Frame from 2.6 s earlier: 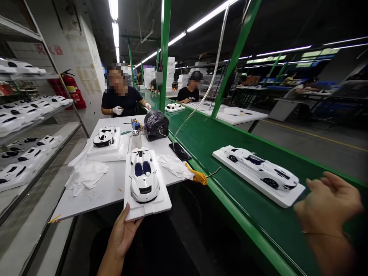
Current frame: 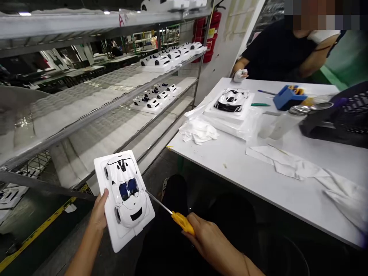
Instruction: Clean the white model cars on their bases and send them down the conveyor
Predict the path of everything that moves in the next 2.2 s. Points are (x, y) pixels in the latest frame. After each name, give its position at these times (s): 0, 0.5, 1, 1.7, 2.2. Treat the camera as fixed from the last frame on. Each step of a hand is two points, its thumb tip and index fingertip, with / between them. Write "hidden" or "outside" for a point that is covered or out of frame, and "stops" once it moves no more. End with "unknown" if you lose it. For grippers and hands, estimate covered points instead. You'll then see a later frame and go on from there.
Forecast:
yellow air blow gun: (182, 222) (164, 210) (158, 214) (175, 218) (189, 214)
right hand: (185, 231)/(188, 233) (167, 218)/(172, 217) (162, 223)/(166, 220) (180, 228)/(182, 227) (196, 220)/(197, 221)

